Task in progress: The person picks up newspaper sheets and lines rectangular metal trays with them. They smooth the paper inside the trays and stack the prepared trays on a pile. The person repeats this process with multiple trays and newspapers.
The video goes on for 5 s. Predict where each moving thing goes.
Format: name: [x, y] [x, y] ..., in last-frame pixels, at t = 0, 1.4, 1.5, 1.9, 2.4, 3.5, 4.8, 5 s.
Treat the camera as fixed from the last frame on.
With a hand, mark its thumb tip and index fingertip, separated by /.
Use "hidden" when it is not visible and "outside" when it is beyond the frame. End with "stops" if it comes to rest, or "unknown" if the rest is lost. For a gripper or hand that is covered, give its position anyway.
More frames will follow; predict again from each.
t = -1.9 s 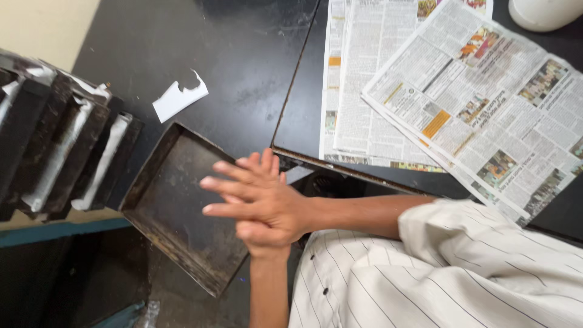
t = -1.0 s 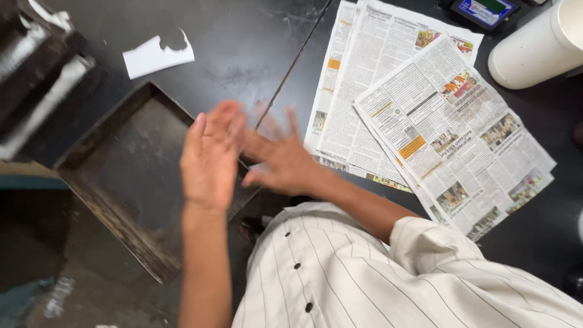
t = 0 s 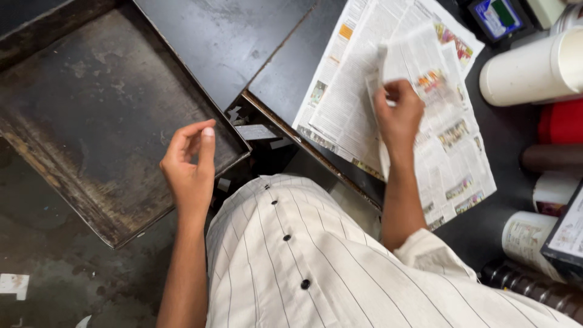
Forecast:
newspaper sheet with colour photos: [435, 123] [134, 142] [138, 136] [149, 138] [139, 160] [94, 200] [176, 121] [177, 125]
left hand: [208, 130]/[208, 124] [41, 158]/[34, 163] [43, 153]/[37, 158] [58, 160]/[58, 165] [40, 163]/[44, 168] [83, 208]/[68, 198] [117, 68]/[60, 57] [118, 80]/[63, 71]
right hand: [373, 87]/[375, 85] [262, 119]/[258, 103] [259, 119]/[255, 102] [266, 107]/[263, 92] [268, 88]/[263, 72] [109, 259]/[50, 228] [123, 67]/[95, 29] [123, 67]/[100, 28]

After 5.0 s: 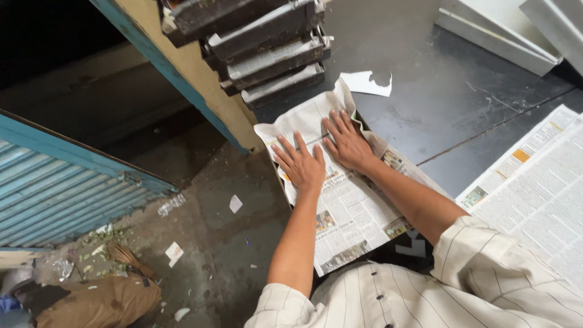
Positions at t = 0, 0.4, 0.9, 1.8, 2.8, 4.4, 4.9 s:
left hand: [317, 144]/[295, 130] [315, 147]/[302, 133] [312, 147]/[296, 136] [316, 146]/[298, 135] [307, 148]/[285, 142] [316, 145]/[295, 142] unknown
right hand: [324, 139]/[325, 117] [317, 146]/[318, 127] [322, 142]/[330, 123] [322, 136]/[335, 117] [336, 212]/[326, 189] [329, 165]/[337, 151] [346, 156]/[355, 153]

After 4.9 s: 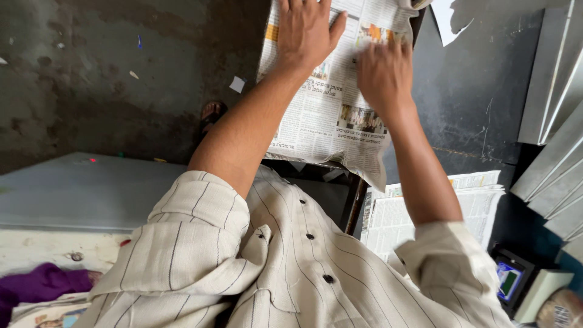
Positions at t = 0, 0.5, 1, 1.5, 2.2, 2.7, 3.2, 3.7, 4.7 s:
newspaper sheet with colour photos: [335, 87] [340, 68] [354, 72] [347, 87] [354, 86] [359, 89] [365, 80] [361, 70] [355, 74]
right hand: [358, 57]/[368, 63] [323, 93]/[345, 95] [328, 76]/[347, 33] [365, 31]/[386, 5] [357, 35]/[387, 10] [292, 136]/[302, 80] [320, 123]/[317, 89] [371, 49]/[404, 17] [366, 53]/[412, 22]

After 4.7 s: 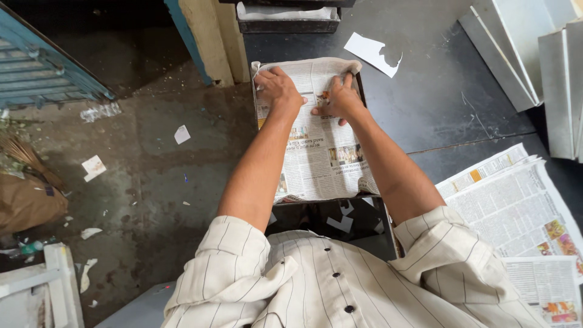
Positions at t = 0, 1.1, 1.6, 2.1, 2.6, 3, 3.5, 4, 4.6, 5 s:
newspaper sheet with colour photos: [314, 132] [313, 120] [317, 124] [312, 129] [311, 121] [315, 112] [325, 114] [323, 117] stops
left hand: [307, 101]/[267, 71] [307, 101]/[270, 70] [310, 107]/[273, 75] [309, 101]/[273, 72] [298, 106]/[285, 81] [285, 115]/[273, 86] [289, 115]/[274, 81] [290, 120]/[280, 94] [295, 121]/[278, 91] [295, 120]/[277, 90]
right hand: [311, 115]/[336, 81] [314, 119]/[330, 98] [272, 149]/[270, 131] [266, 203]/[259, 194] [318, 172]/[323, 138] [318, 166]/[311, 115] [317, 170]/[319, 118] [310, 131]/[311, 83] [302, 96]/[306, 75] [304, 91]/[311, 70]

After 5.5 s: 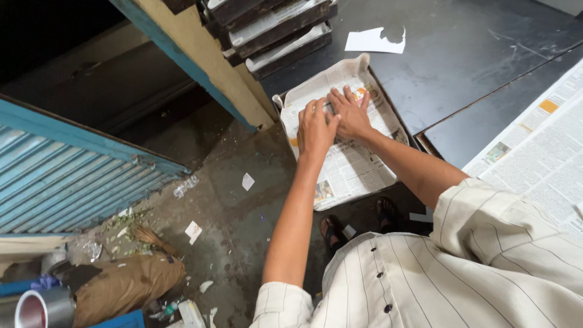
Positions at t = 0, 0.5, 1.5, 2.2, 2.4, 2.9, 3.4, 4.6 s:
newspaper sheet with colour photos: [342, 137] [343, 143] [343, 145] [346, 145] [343, 144] [342, 146] stops
left hand: [338, 121]/[323, 101] [332, 140]/[311, 120] [336, 144]/[315, 113] [337, 137]/[303, 107] [331, 120]/[299, 100] [331, 123]/[299, 103] [331, 126]/[298, 102] [332, 127]/[298, 107]
right hand: [326, 115]/[330, 96] [367, 88]/[375, 82] [369, 89]/[372, 75] [334, 108]/[346, 88] [333, 106]/[352, 87] [333, 109]/[352, 89] [348, 90]/[375, 75] [363, 79]/[373, 79]

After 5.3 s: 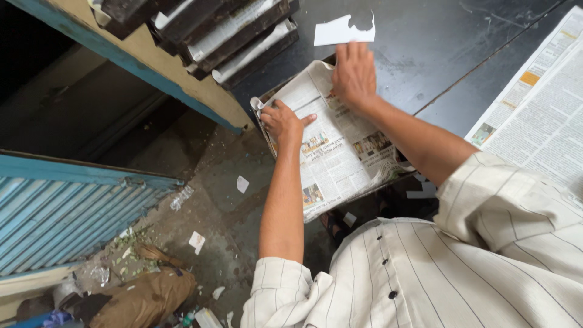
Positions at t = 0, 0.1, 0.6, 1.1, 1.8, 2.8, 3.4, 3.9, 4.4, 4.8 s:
newspaper sheet with colour photos: [328, 141] [329, 141] [329, 137] [329, 133] [326, 132] [326, 132] [324, 131] [327, 135] [336, 127] [349, 122]
left hand: [315, 120]/[274, 108] [314, 118]/[274, 105] [315, 115]/[277, 103] [316, 113]/[279, 102] [289, 125]/[270, 111] [325, 129]/[296, 99] [325, 125]/[297, 97] unknown
right hand: [339, 71]/[338, 54] [322, 94]/[320, 85] [310, 96]/[331, 71] [314, 99]/[329, 72] [314, 97]/[327, 70] [346, 172]/[353, 157] [311, 205]/[306, 203] [366, 183]/[392, 174] [363, 185]/[383, 167] [330, 97]/[336, 84]

